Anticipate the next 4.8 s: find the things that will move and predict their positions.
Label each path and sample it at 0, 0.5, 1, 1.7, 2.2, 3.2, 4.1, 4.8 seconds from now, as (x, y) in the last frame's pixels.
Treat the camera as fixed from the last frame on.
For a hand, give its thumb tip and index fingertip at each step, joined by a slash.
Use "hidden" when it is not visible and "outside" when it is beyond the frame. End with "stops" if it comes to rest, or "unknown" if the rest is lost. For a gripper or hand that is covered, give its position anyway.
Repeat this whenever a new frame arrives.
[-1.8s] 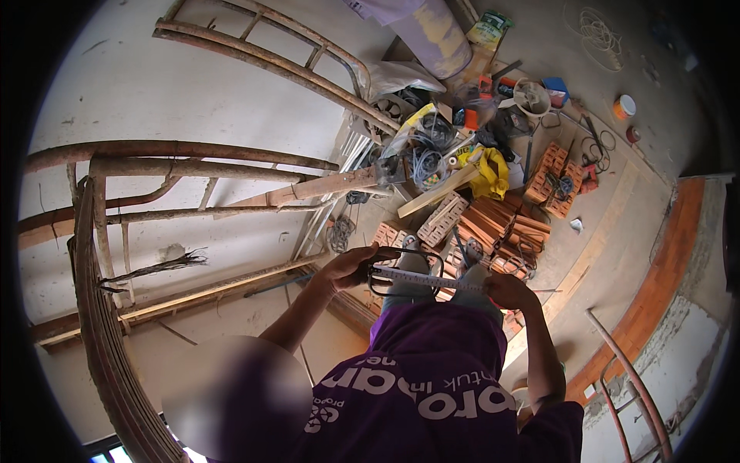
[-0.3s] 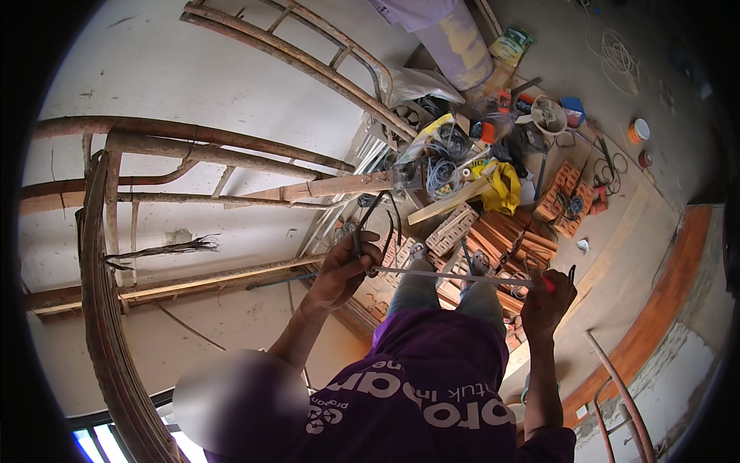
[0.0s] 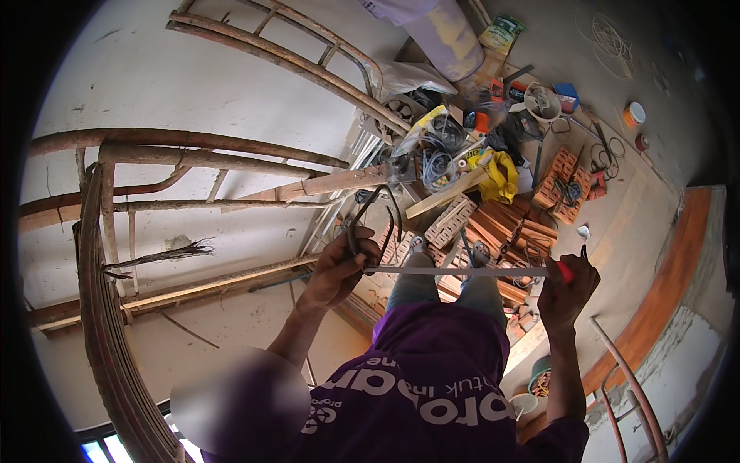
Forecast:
red tape measure: (563, 272) (547, 275) (489, 292) (483, 291) (482, 291) (495, 291) (493, 301) (504, 226)
rectangular rebar stirrup: (375, 226) (381, 232) (409, 256) (423, 243) (427, 250) (389, 230) (397, 191) (401, 210)
left hand: (364, 258)/(370, 230) (369, 260)/(376, 228) (402, 288)/(419, 247) (433, 296)/(435, 243) (438, 297)/(441, 246) (365, 220)/(375, 217) (365, 187)/(371, 187) (364, 198)/(378, 199)
right hand: (555, 274)/(550, 256) (537, 280)/(532, 267) (493, 283)/(489, 280) (487, 280)/(483, 278) (486, 282)/(481, 280) (504, 276)/(496, 276) (498, 287)/(493, 287) (499, 229)/(500, 229)

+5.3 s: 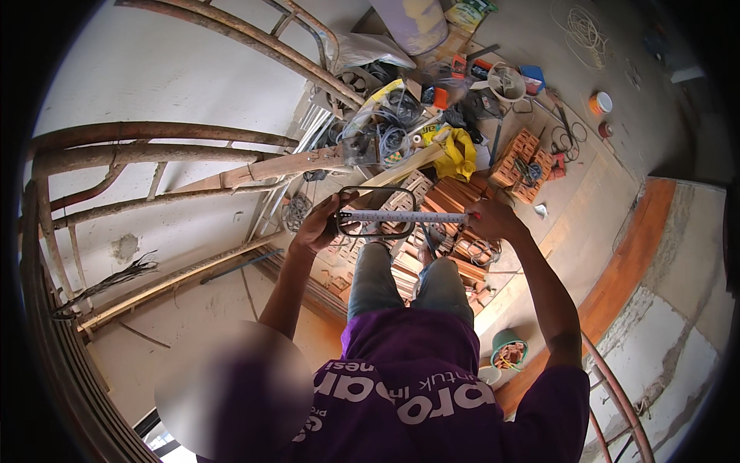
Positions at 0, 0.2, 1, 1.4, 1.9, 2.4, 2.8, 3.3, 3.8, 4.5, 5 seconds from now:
red tape measure: (475, 218) (476, 218) (479, 227) (514, 257) (425, 278) (388, 270) (383, 267) (377, 263) (379, 276) (404, 271) (406, 270)
rectangular rebar stirrup: (377, 213) (377, 212) (378, 214) (348, 205) (371, 203) (423, 219) (460, 250) (474, 253) stops
left hand: (333, 195)/(348, 196) (333, 194)/(347, 194) (340, 195)/(354, 197) (313, 188)/(325, 190) (366, 208)/(364, 209) (424, 219)/(427, 215) (459, 243)/(462, 243) (438, 237)/(437, 233) (358, 259)/(350, 252) (409, 256)/(413, 261) (406, 258)/(409, 263)
right hand: (469, 220)/(468, 219) (469, 221)/(471, 220) (471, 231)/(470, 229) (505, 253)/(503, 253) (429, 261)/(433, 255) (397, 256)/(401, 256) (389, 246)/(388, 245) (386, 252)/(384, 252) (383, 262)/(382, 266) (411, 256)/(409, 255) (398, 270)/(408, 256)

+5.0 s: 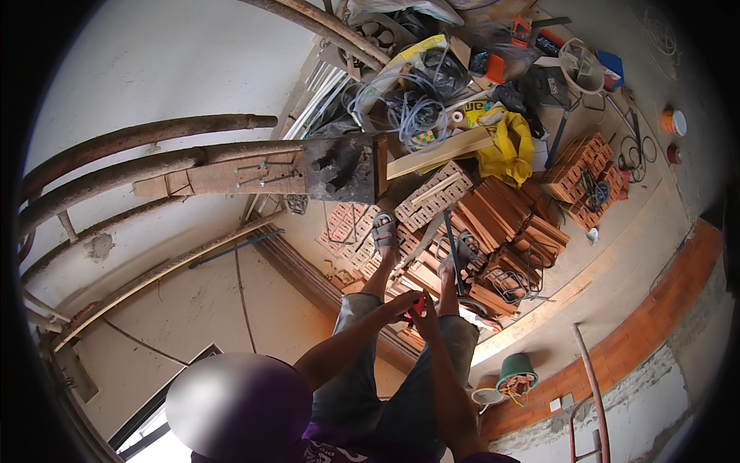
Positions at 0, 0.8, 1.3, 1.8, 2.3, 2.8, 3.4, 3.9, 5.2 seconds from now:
red tape measure: (417, 308) (430, 313) (429, 313) (428, 310) (430, 310) (426, 304) (455, 299) (488, 309) (627, 202)
left hand: (421, 293)/(424, 297) (434, 301)/(436, 302) (431, 304)/(432, 305) (433, 306)/(434, 304) (432, 305)/(434, 302) (431, 308)/(429, 297) (458, 301)/(454, 287) (474, 246)/(475, 229) (356, 140)/(353, 136)
right hand: (407, 309)/(423, 289) (419, 311)/(434, 300) (414, 315)/(434, 300) (416, 313)/(441, 299) (418, 313)/(448, 296) (413, 311)/(437, 294) (439, 300)/(479, 289) (486, 317)/(489, 296) (634, 192)/(628, 187)

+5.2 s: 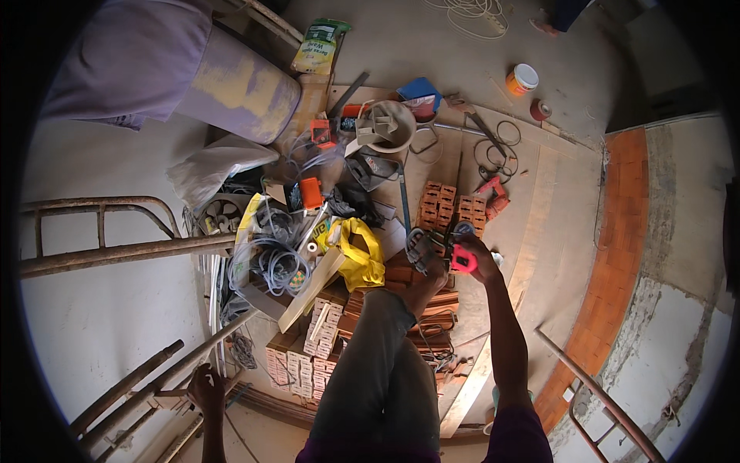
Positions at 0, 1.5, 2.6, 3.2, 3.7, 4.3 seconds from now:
red tape measure: (462, 259) (417, 293) (388, 433) hidden hidden hidden
U-shaped bent rebar: hidden hidden (364, 409) (418, 359) (415, 350) (414, 349)
left hand: (210, 370)/(208, 367) (218, 370)/(212, 365) (364, 395)/(366, 391) (407, 354)/(411, 350) (410, 346)/(407, 343) (402, 346)/(409, 342)
right hand: (465, 245)/(459, 241) (419, 285)/(416, 271) (387, 420)/(382, 414) (320, 404)/(320, 398) (330, 404)/(332, 396) (328, 403)/(330, 395)

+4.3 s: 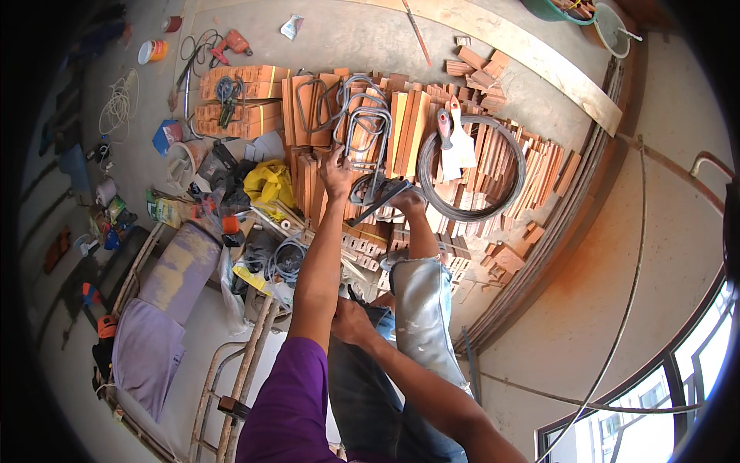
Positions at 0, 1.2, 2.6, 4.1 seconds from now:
red tape measure: hidden (399, 291) hidden (625, 232)
U-shaped bent rebar: (361, 139) (236, 259) (266, 438) (263, 404)
left hand: (346, 158)/(343, 147) (251, 296)/(257, 285) (276, 456)/(273, 443) (292, 420)/(284, 413)
right hand: (325, 313)/(325, 300) (363, 267)/(368, 270) (245, 426)/(242, 425) (577, 245)/(578, 222)

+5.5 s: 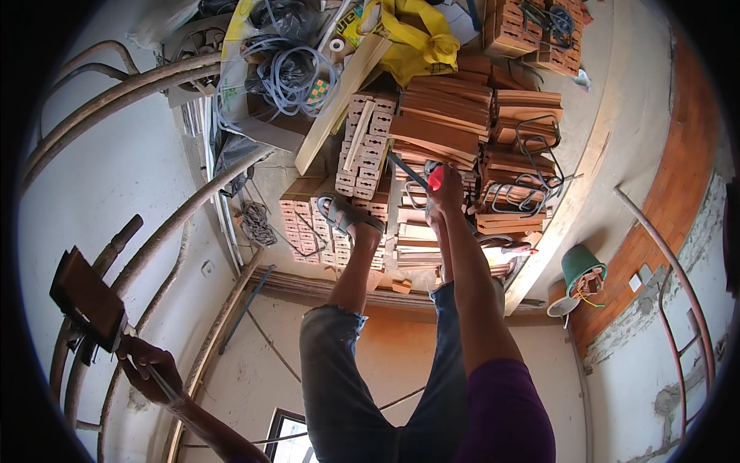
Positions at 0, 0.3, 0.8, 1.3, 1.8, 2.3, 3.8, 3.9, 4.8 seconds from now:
red tape measure: (435, 178) (423, 172) (362, 154) stops
U-shaped bent rebar: (145, 373) (145, 368) (154, 379) (170, 314) (161, 308) (151, 306) (143, 318) stops
blue rebar bending bar: (413, 174) (413, 174) (413, 174) (432, 188) (494, 246) hidden hidden hidden hidden
left hand: (119, 352)/(119, 348) (117, 359)/(118, 347) (120, 350)/(128, 364) (127, 341)/(133, 352) (139, 323)/(147, 331) (135, 313)/(149, 320) (131, 316)/(144, 321) (131, 316)/(144, 321) (132, 313)/(150, 325)
right hand: (430, 186)/(441, 166) (417, 182)/(428, 156) (370, 166)/(371, 146) (443, 201)/(445, 188) (537, 275)/(529, 284) unknown

